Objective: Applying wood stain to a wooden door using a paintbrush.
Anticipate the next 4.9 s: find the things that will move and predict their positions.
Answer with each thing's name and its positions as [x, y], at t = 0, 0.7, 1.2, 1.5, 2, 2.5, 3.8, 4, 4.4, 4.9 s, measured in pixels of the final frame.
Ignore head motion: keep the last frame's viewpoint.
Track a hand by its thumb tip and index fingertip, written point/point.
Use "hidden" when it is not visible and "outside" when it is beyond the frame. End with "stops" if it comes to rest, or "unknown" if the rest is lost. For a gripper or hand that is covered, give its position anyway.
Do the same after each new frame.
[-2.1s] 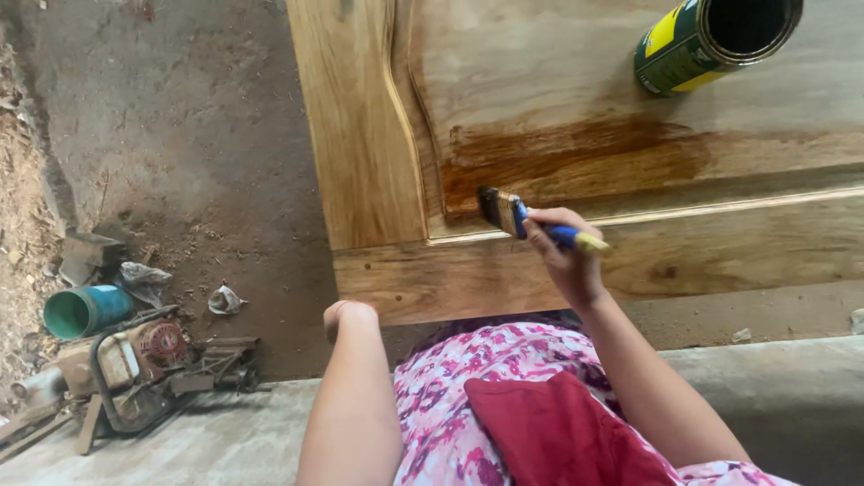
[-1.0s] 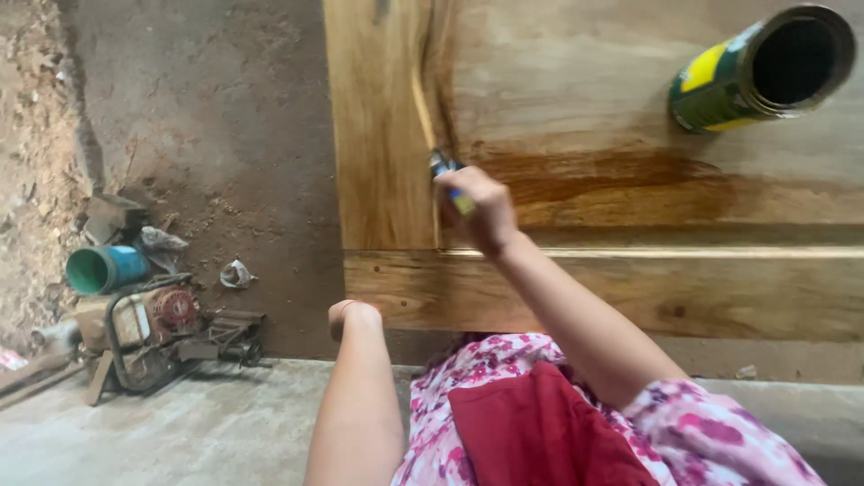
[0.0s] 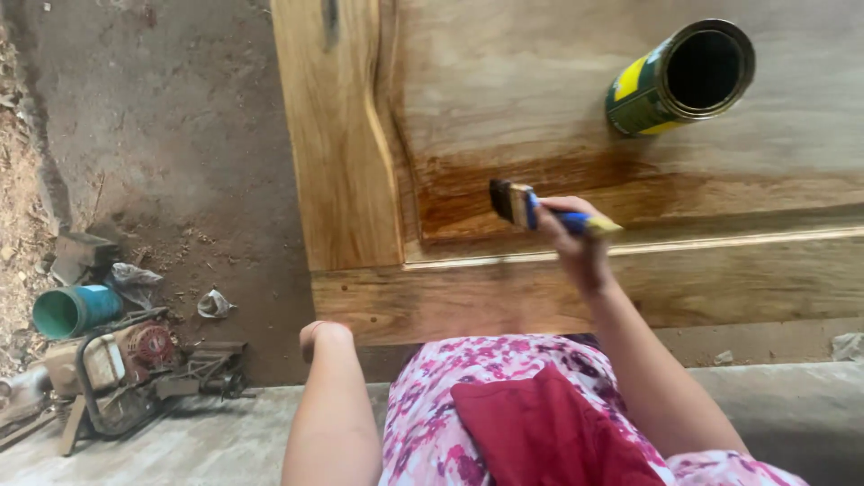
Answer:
blue paintbrush with yellow tip: [547, 213] [677, 204] outside outside outside outside outside outside outside outside
green and yellow stain can: [678, 81] [678, 81] [678, 81] [695, 67] [701, 32] [681, 32] stops
left hand: [311, 343]/[317, 334] [388, 221]/[372, 206] [613, 104]/[650, 119] [628, 86]/[676, 103] [639, 50]/[676, 66] [620, 75]/[634, 94] [328, 310]/[321, 333] stops
right hand: [540, 218]/[542, 206] [678, 219]/[675, 208] outside outside outside outside outside outside outside outside

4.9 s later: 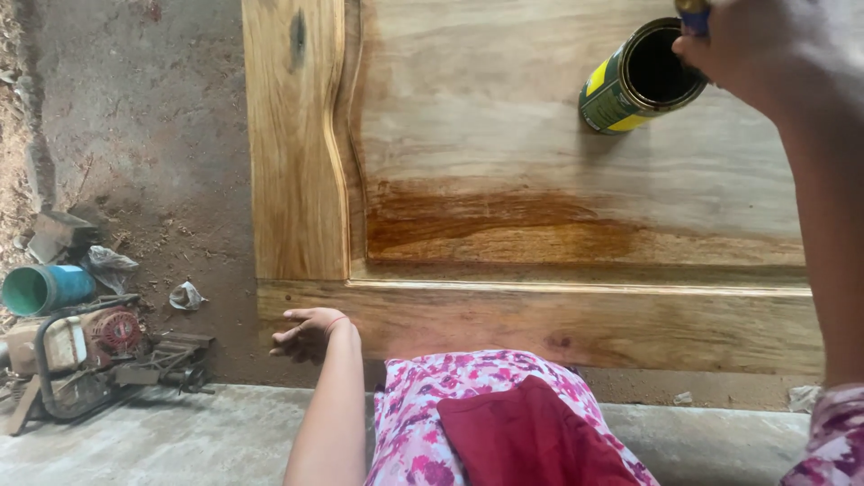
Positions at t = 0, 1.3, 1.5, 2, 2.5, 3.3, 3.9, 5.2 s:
blue paintbrush with yellow tip: [694, 27] [620, 287] [544, 295] [454, 282] [654, 280] [391, 232] [373, 289] [486, 293]
left hand: [284, 315]/[275, 337] [305, 312]/[280, 320] [309, 330]/[265, 327] [325, 341]/[276, 315] [325, 340]/[261, 314] [323, 340]/[280, 318] [324, 340]/[279, 317] [326, 336]/[262, 313]
right hand: [686, 43]/[719, 48] [608, 299]/[612, 283] [530, 300]/[530, 296] [451, 287]/[444, 286] [648, 289]/[654, 276] [385, 240]/[383, 229] [374, 304]/[362, 292] [492, 312]/[482, 302]

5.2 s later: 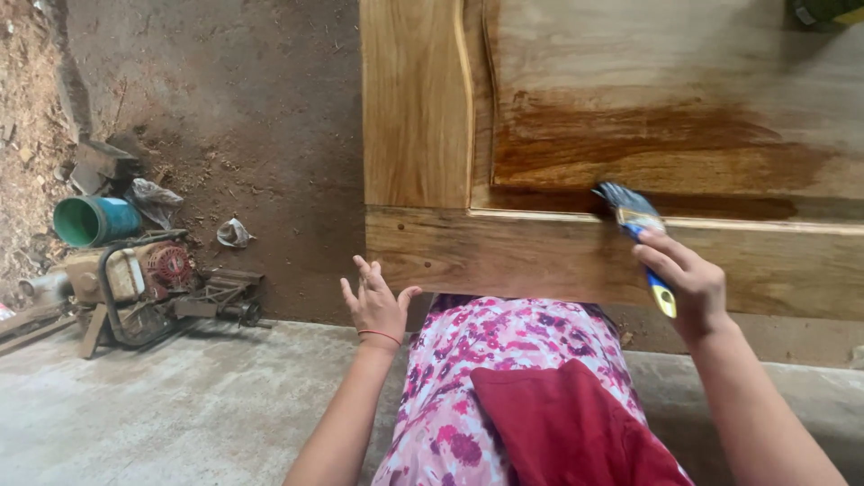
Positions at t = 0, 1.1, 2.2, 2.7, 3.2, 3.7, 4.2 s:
blue paintbrush with yellow tip: [643, 240] [537, 181] [527, 168] [526, 160] [503, 162] [497, 200] [521, 189]
left hand: [420, 288]/[358, 260] [423, 290]/[377, 263] stops
right hand: [646, 263]/[640, 250] [521, 176]/[527, 176] [518, 157]/[527, 158] [517, 151]/[524, 150] [492, 156]/[498, 150] [497, 205]/[494, 204] [516, 197]/[516, 192]

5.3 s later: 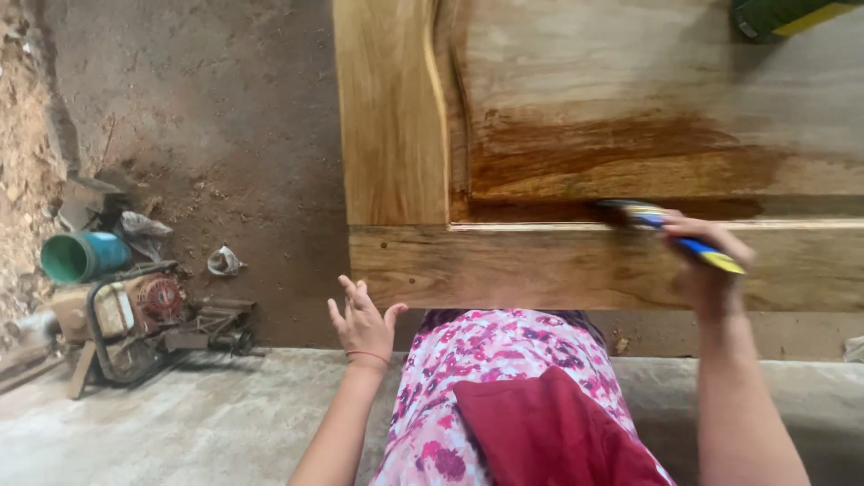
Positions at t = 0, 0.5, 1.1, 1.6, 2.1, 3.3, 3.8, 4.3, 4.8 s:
blue paintbrush with yellow tip: [668, 229] [531, 247] [833, 215] [673, 236] outside outside outside outside outside
left hand: [405, 305]/[346, 279] [408, 308]/[360, 284] [407, 309]/[347, 280] [410, 310]/[365, 285] [529, 302]/[453, 279] [560, 302]/[474, 280] [560, 301]/[472, 280] [668, 316]/[671, 268] [461, 273]/[415, 262]
right hand: [661, 243]/[671, 231] [523, 259]/[520, 257] [807, 211]/[821, 217] [651, 242]/[663, 238] outside [856, 232]/outside outside [852, 158]/outside outside

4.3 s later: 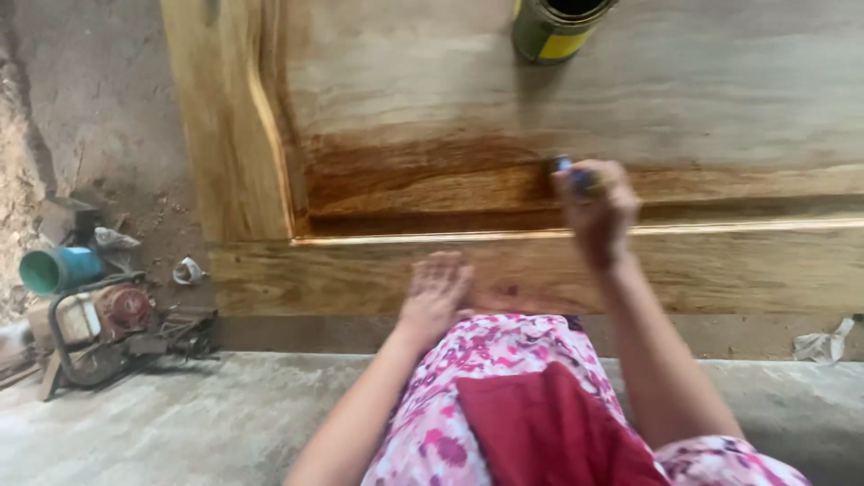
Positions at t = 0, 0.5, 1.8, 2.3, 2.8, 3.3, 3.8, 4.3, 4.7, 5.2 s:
blue paintbrush with yellow tip: [574, 177] [709, 76] outside outside outside outside outside outside [608, 14] [485, 74]
green and yellow stain can: [558, 24] [558, 24] [558, 24] [558, 24] [558, 24] [558, 24] [558, 24] [581, 16] [537, 41] [426, 97]
left hand: [473, 316]/[468, 272] [293, 280]/[249, 271] [206, 228]/[216, 243] [208, 227]/[222, 241] [207, 227]/[222, 241] [207, 227]/[221, 239] [479, 124]/[431, 35] [575, 65]/outside [534, 72]/outside [422, 128]/[374, 57]
right hand: [560, 170]/[574, 169] [788, 67]/[768, 55] outside outside outside outside outside outside outside [511, 57]/[523, 53]

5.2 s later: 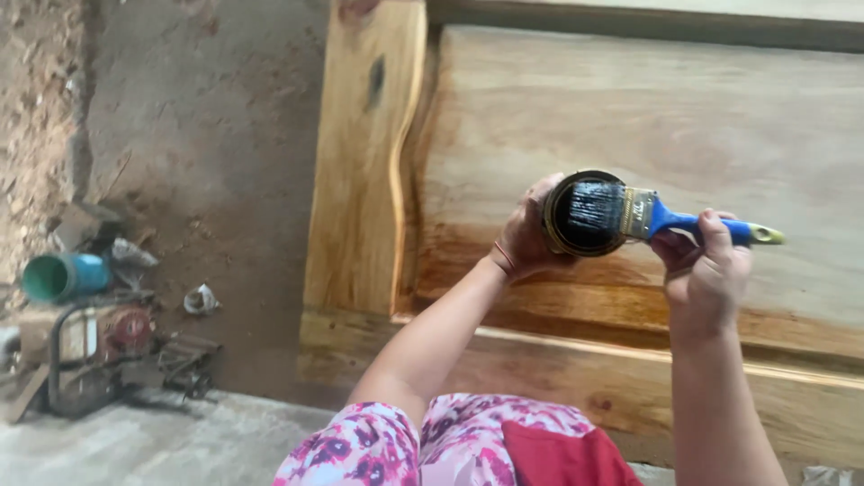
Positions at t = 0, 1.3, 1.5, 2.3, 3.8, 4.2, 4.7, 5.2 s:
blue paintbrush with yellow tip: [671, 220] [490, 215] [536, 225] [529, 222] [479, 136] [704, 141] [465, 102] [641, 77]
green and yellow stain can: [585, 215] [326, 239] [329, 240] [339, 237] stops
left hand: [577, 244]/[559, 177] [371, 255]/[291, 236] [374, 262]/[294, 240] [381, 261]/[332, 238] [381, 258]/[333, 236] [383, 256]/[335, 234] [380, 262]/[332, 233] [381, 260]/[340, 233]
right hand: [713, 218]/[719, 213] [493, 202]/[510, 201] [542, 214]/[557, 211] [513, 230]/[514, 226] [472, 125]/[483, 124] [715, 128]/[726, 126] [451, 114]/[449, 98] [651, 71]/[661, 63]

